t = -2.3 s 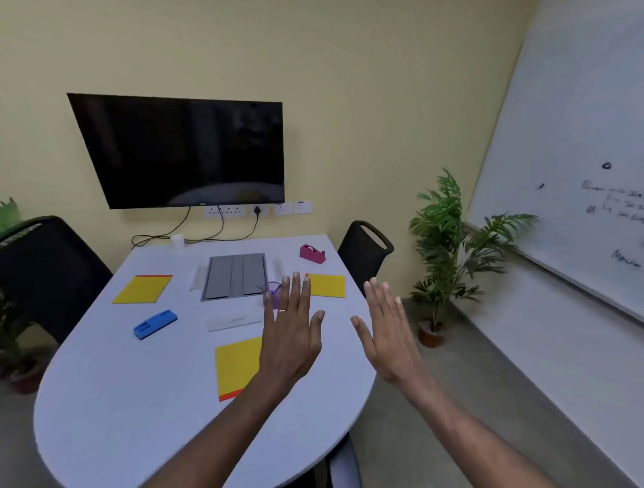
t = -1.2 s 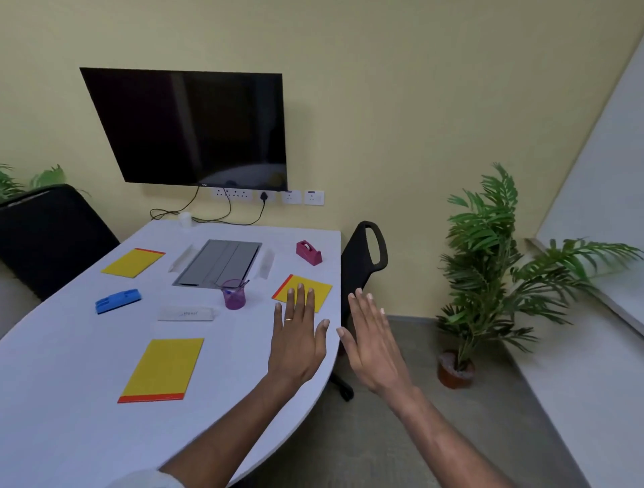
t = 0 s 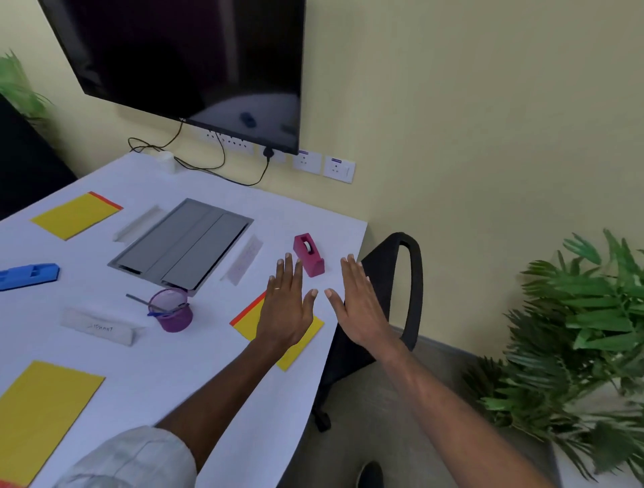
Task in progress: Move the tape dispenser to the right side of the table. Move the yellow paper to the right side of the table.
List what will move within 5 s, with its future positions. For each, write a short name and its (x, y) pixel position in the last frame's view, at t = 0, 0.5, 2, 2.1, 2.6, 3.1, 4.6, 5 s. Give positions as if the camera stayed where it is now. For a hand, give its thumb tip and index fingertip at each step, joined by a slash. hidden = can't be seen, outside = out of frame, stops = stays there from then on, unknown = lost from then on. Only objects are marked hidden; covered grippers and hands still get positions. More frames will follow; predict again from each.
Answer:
pink tape dispenser: (309, 255) (309, 255) (300, 236) (294, 221) (276, 202) stops
left hand: (313, 287)/(297, 259) (342, 267)/(314, 245) (301, 241)/(288, 232) (293, 229)/(282, 219) (275, 211)/(269, 203) (272, 211)/(267, 207) (268, 329)/(246, 337) (255, 327)/(246, 325)
right hand: (331, 286)/(348, 256) (346, 250)/(353, 228) (312, 228)/(296, 219) (307, 220)/(292, 208) (288, 198)/(278, 191) (286, 195)/(274, 185) (281, 303)/(287, 294) (284, 294)/(284, 293)

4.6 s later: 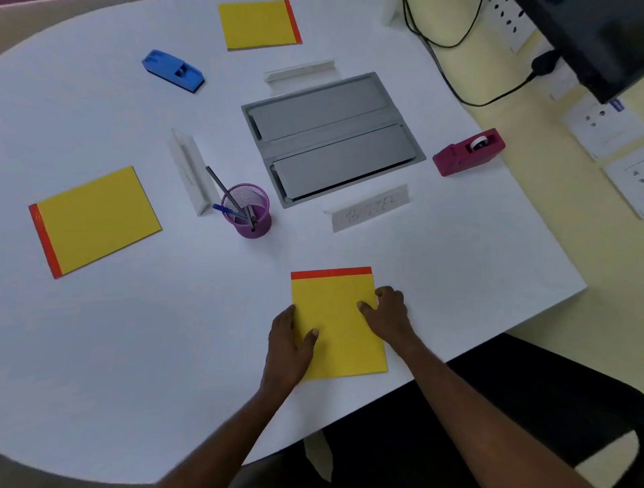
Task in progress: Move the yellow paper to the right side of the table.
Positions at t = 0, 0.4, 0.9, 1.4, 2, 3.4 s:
yellow notepad with red strip: (337, 323) (343, 323) (360, 239) (390, 145) (425, 89) (435, 98)
left hand: (316, 329)/(292, 308) (305, 312)/(301, 296) (326, 253)/(327, 235) (359, 151)/(354, 135) (408, 105)/(398, 79) (399, 110)/(398, 91)
right hand: (360, 304)/(378, 294) (372, 297)/(374, 292) (404, 250)/(420, 237) (417, 192)/(418, 188) (436, 124)/(453, 116) (402, 140)/(415, 117)

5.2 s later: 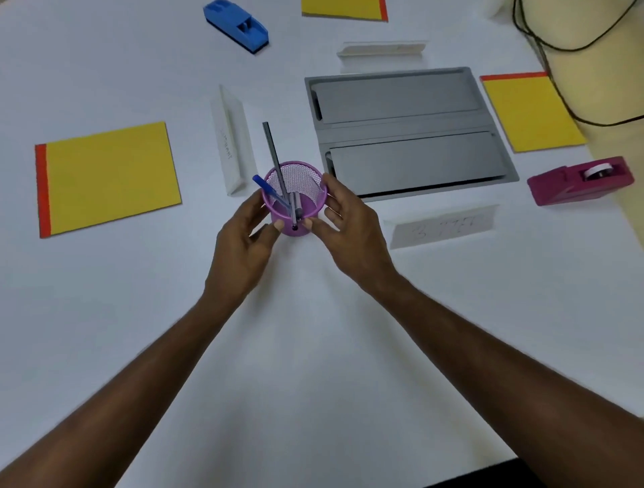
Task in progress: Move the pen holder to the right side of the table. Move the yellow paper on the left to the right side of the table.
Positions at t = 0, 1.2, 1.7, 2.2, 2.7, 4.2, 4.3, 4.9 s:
purple mesh pen holder: (295, 198) (639, 219) (634, 218) (627, 219) stops
yellow notepad with red strip: (109, 178) (109, 178) (109, 178) (109, 178) (109, 178) (37, 175) (58, 178) (194, 142)
left hand: (283, 216)/(271, 185) (618, 233)/(633, 212) (629, 230)/(632, 197) (560, 261)/(555, 221) (347, 221)/(340, 174) outside outside (154, 184)/(154, 153)
right hand: (304, 220)/(326, 177) outside outside (576, 265)/(601, 247) (366, 223)/(395, 181) (164, 216)/(181, 205) (158, 215)/(177, 208) (267, 200)/(273, 188)

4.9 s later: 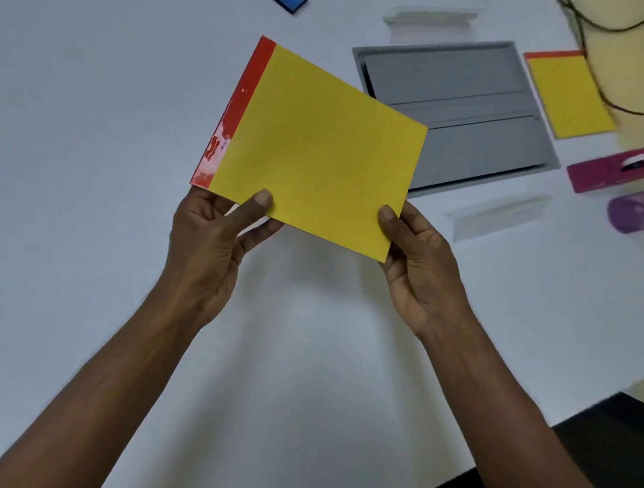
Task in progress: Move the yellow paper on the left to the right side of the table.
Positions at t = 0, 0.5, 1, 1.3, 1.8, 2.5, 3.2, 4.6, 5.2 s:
yellow notepad with red strip: (312, 149) (420, 134) (524, 102) (567, 71) (592, 82) (578, 86) (575, 88) (574, 95) (574, 95)
left hand: (266, 198)/(248, 157) (368, 137)/(359, 110) (482, 135)/(479, 110) (534, 88)/(530, 82) (554, 114)/(558, 78) (540, 114)/(537, 94) (533, 111)/(535, 93) outside unknown
right hand: (384, 212)/(378, 195) (450, 210)/(450, 195) (530, 184)/(530, 171) (573, 138)/(578, 125) (582, 130)/(592, 122) (561, 120)/(576, 110) (553, 122)/(563, 117) (607, 78)/outside unknown

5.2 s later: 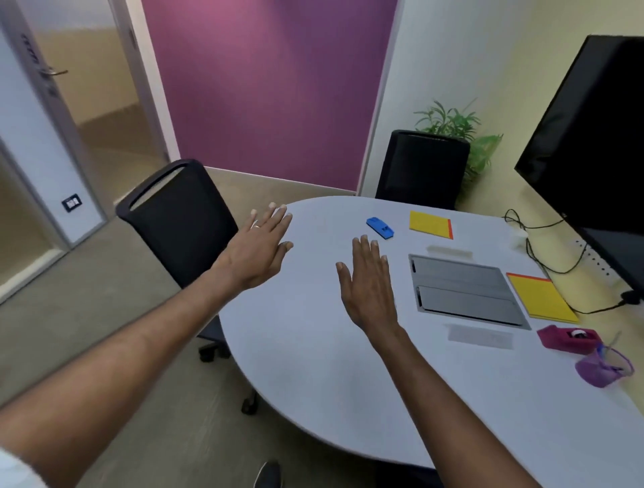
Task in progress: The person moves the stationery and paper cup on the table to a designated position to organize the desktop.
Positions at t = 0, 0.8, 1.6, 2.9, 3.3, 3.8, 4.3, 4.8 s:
left hand: (287, 241)/(285, 213) outside outside (131, 130)/(137, 124) (191, 123)/(198, 119) (256, 129)/(266, 126) (297, 144)/(309, 143) (343, 151)/(355, 152)
right hand: (344, 264)/(360, 240) outside outside/(27, 171) (159, 137)/(171, 139) (210, 125)/(220, 126) (268, 138)/(278, 140) (304, 157)/(313, 162) (346, 162)/(356, 168)

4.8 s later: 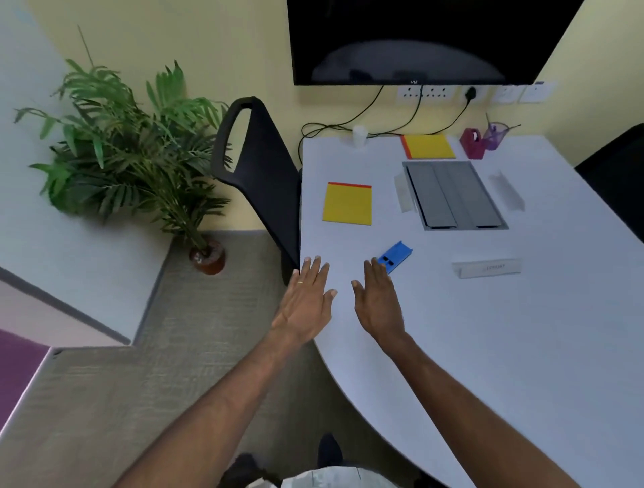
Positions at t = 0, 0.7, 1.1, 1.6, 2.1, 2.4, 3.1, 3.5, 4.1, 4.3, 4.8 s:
yellow notepad with red strip: (347, 203) (347, 203) (347, 203) (347, 203) (347, 203) (347, 203) (348, 202) (352, 192) (369, 164) (376, 153) (398, 137)
left hand: (330, 286)/(323, 260) (283, 150)/(293, 128) (288, 127)/(302, 112) (312, 126)/(330, 119) (318, 126)/(337, 122) (327, 146)/(345, 143) (338, 178)/(345, 179) (336, 169)/(343, 171) (345, 149)/(354, 152) (353, 136)/(361, 141) (373, 126)/(377, 128)
right hand: (358, 281)/(370, 263) (307, 175)/(330, 167) (316, 157)/(338, 155) (326, 171)/(347, 174) (328, 166)/(350, 169) (335, 178)/(355, 187) (343, 210)/(347, 223) (349, 197)/(359, 204) (360, 172)/(366, 175) (369, 158)/(376, 162) (384, 144)/(399, 145)

